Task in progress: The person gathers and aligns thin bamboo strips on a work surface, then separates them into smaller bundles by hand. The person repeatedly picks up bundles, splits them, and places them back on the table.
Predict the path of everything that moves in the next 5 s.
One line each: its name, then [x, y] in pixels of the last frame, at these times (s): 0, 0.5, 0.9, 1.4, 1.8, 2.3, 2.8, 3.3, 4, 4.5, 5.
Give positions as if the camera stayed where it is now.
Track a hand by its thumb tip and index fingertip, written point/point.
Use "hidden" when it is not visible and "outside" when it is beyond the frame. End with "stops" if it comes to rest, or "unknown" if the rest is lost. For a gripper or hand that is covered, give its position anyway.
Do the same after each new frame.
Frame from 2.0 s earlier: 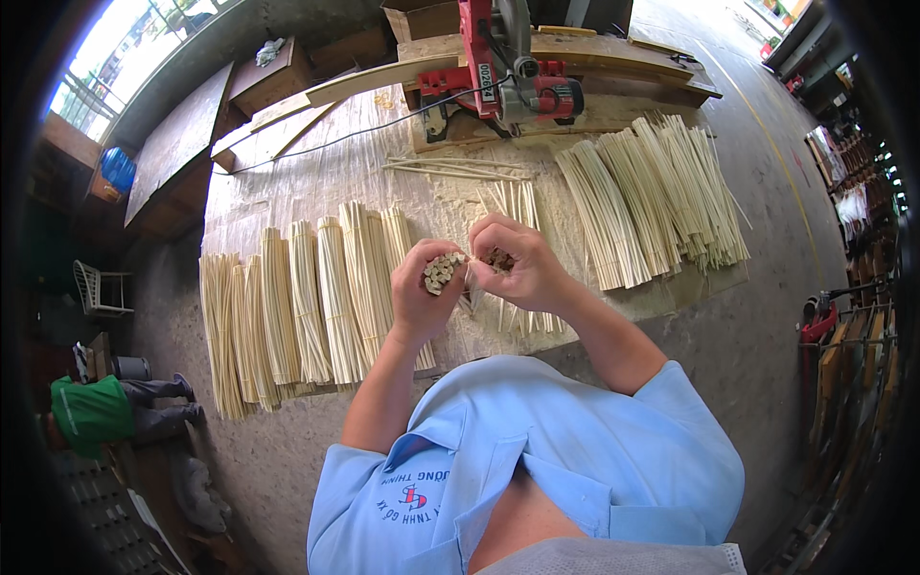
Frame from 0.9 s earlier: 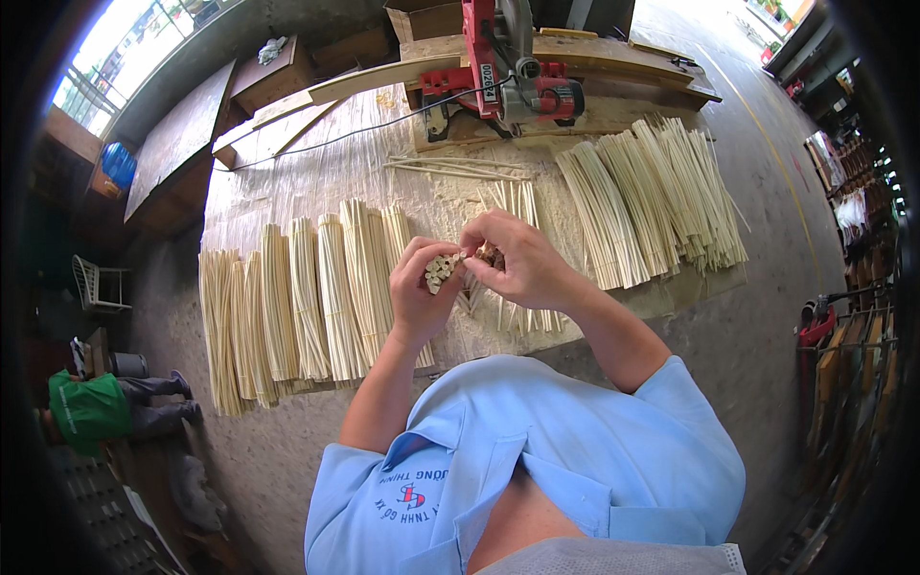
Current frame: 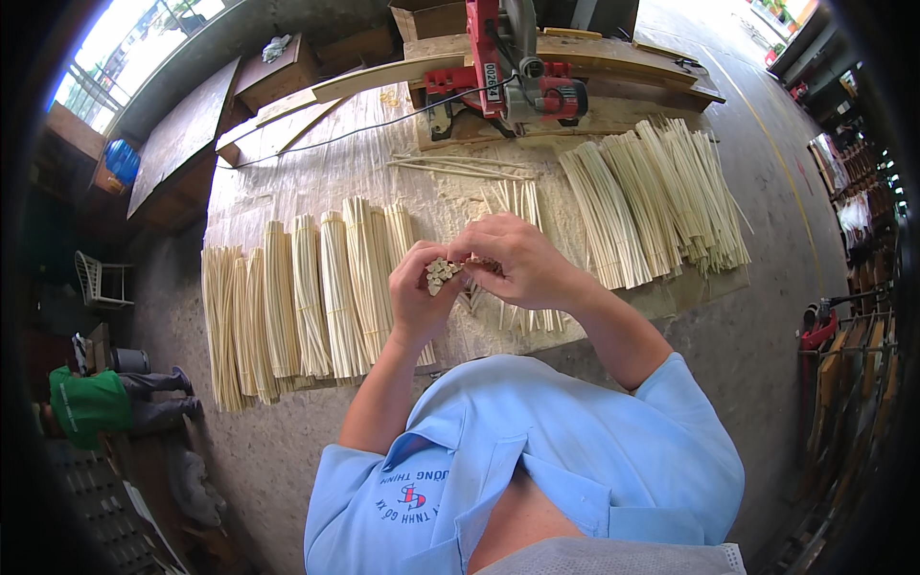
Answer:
right hand: [470, 271]/[458, 259] [481, 263]/[476, 252] [466, 280]/[469, 265] [484, 269]/[481, 259] [468, 277]/[463, 264] [476, 261]/[477, 252] [470, 266]/[463, 253] [475, 264]/[470, 254] [471, 267]/[459, 254] [462, 268]/[455, 258] [469, 273]/[465, 260]

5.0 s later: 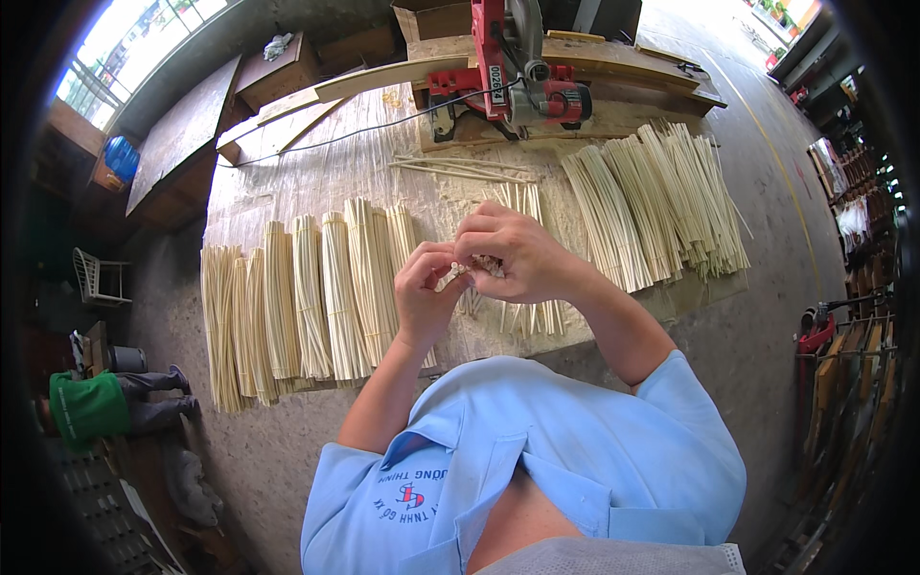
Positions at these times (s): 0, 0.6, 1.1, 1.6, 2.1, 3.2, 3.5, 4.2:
small bunch of bamboo strips: [526, 211] [526, 211] [526, 211] [526, 211] [526, 211] [526, 211] [575, 247] [558, 254]
left hand: [473, 275]/[461, 259] [470, 280]/[462, 263] [472, 281]/[460, 268] [471, 284]/[459, 271] [482, 289]/[470, 268] [472, 266]/[470, 276] [460, 273]/[456, 282] [450, 278]/[443, 284]
right hand: [474, 277]/[471, 264] [472, 281]/[466, 268] [476, 278]/[471, 269] [477, 275]/[475, 269] [500, 195]/[500, 191] [500, 280]/[520, 271] [503, 282]/[546, 257] [519, 280]/[539, 272]

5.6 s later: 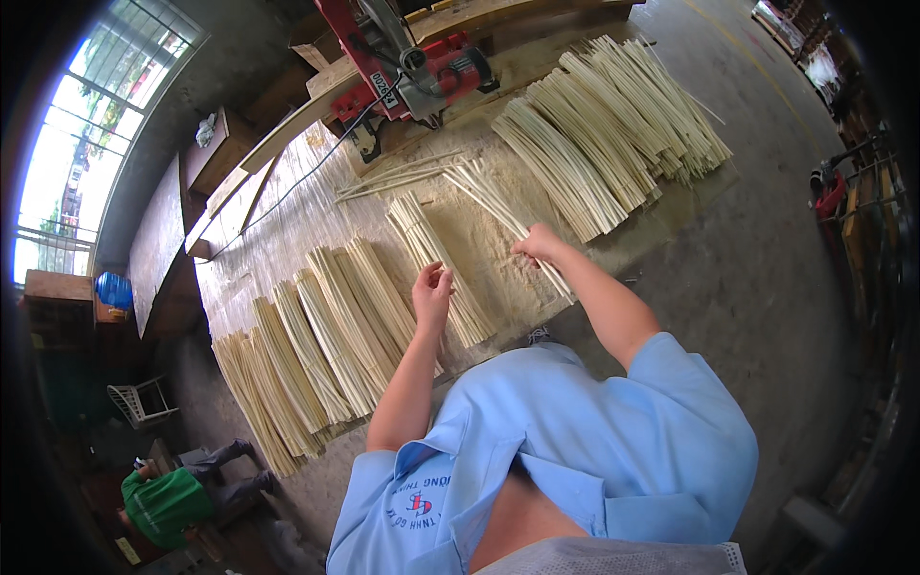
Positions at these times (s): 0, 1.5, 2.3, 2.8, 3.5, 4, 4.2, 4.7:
small bunch of bamboo strips: [510, 227] [491, 221] [493, 241] [491, 244] [490, 242] [497, 244] [513, 239] [641, 183]
single bamboo strip: hidden hidden hidden hidden hidden [435, 224] [457, 220] [494, 237]
left hand: [450, 267]/[440, 260] [477, 248]/[478, 252] [463, 252]/[472, 255] [466, 260]/[476, 261] [461, 258]/[468, 263] [458, 255]/[471, 265] [470, 250]/[481, 260] [501, 231]/[498, 236]
right hand: [508, 249]/[514, 249] [481, 210]/[480, 210] [478, 212]/[480, 218] [462, 234]/[465, 230] [456, 231]/[459, 226] [463, 225]/[465, 229] [475, 216]/[471, 221] [594, 184]/[600, 201]

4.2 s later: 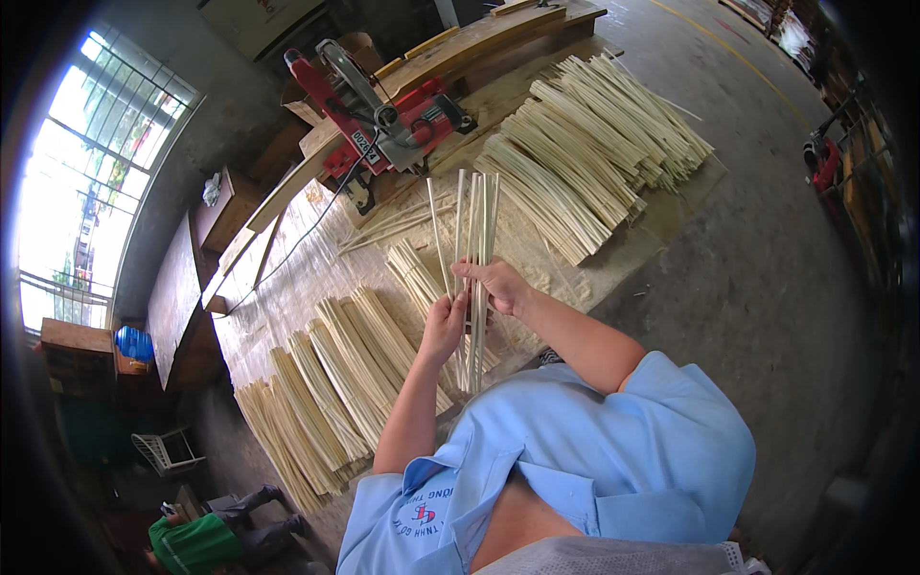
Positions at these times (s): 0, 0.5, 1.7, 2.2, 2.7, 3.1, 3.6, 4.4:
small bunch of bamboo strips: [477, 279] [591, 209] [493, 285] [481, 296] [476, 317] [485, 303] [503, 298] [462, 278]
single bamboo strip: [441, 266] [485, 275] [502, 269] stops
left hand: [460, 291]/[472, 299] [492, 269]/[491, 274] [456, 314]/[443, 308] [437, 263]/[446, 256] [427, 264]/[433, 280] [420, 277]/[433, 279] [421, 306]/[414, 311] [441, 265]/[431, 243]
right hand: [458, 260]/[456, 265] [560, 211]/[570, 226] [492, 304]/[501, 314] [492, 328]/[506, 334] [479, 338]/[489, 336] [490, 321]/[500, 317] [476, 298]/[495, 309] [471, 309]/[487, 310]

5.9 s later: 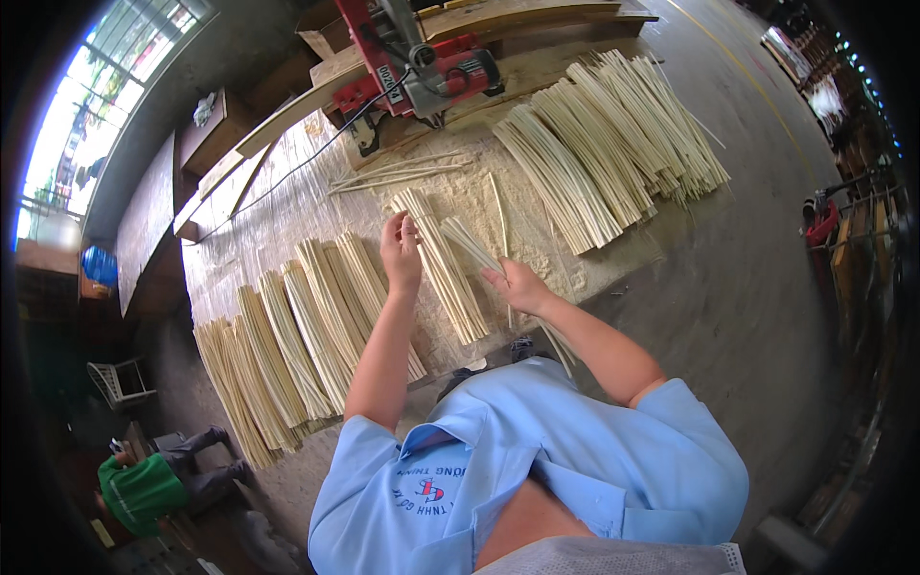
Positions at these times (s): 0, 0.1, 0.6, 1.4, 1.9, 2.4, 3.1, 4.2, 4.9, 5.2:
small bunch of bamboo strips: [503, 285] [503, 289] [467, 274] [469, 273] [464, 268] [472, 266] [460, 272] [437, 269] [437, 273] [446, 273]
left hand: [410, 217]/[413, 215] [400, 227]/[395, 223] [421, 221]/[418, 220] [422, 221]/[418, 218] [426, 230]/[422, 226] [431, 236]/[428, 234] [476, 311]/[473, 307] [488, 346]/[483, 346] [471, 331]/[465, 329] [472, 329]/[470, 324]
right hand: [478, 276]/[494, 278] [477, 279]/[496, 286] [447, 266]/[467, 274] [451, 267]/[474, 266] [450, 264]/[472, 261] [445, 252]/[466, 238] [482, 330]/[499, 313] [441, 299]/[468, 301] [450, 315]/[473, 305] [461, 310]/[483, 302]

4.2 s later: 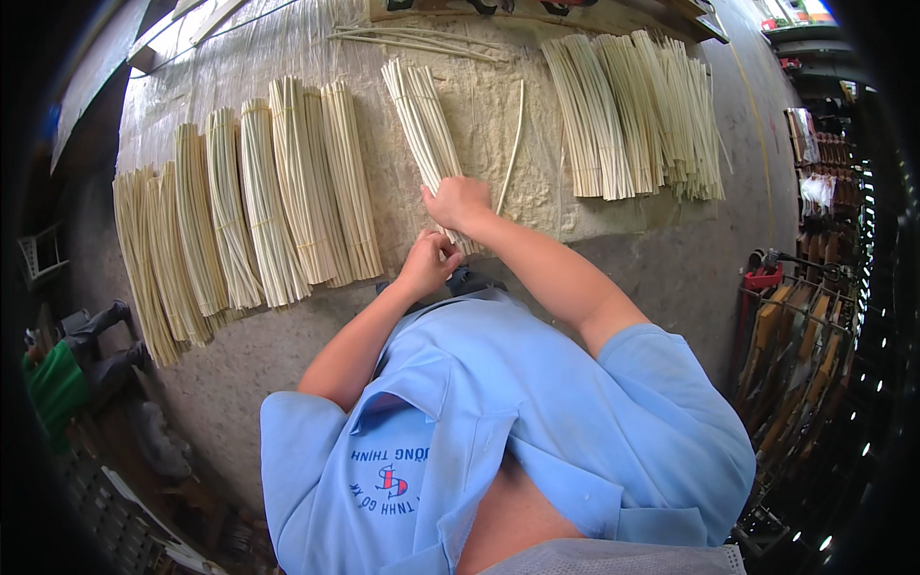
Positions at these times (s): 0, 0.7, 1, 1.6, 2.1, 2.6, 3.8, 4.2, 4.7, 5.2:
thick bundle of bamboo strips: [437, 155] [437, 155] [434, 161] [436, 157] [451, 129] [505, 193] [468, 211] [499, 186] [509, 176] [515, 199]
left hand: [458, 258]/[452, 257] [449, 237]/[444, 233] [450, 235]/[450, 229] [424, 183]/[416, 184] [482, 158]/[444, 102] [512, 172]/[487, 117] [484, 190]/[453, 128] [472, 210]/[464, 134] [468, 202]/[465, 134] [467, 212]/[466, 153]
right hand: [422, 190]/[448, 201] [424, 211]/[451, 208] [439, 209]/[463, 208] [417, 164]/[457, 142] [443, 177]/[452, 110] [416, 151]/[407, 27] [408, 210]/[422, 149] [466, 243]/[417, 117] [433, 195]/[462, 132] [454, 253]/[440, 140]

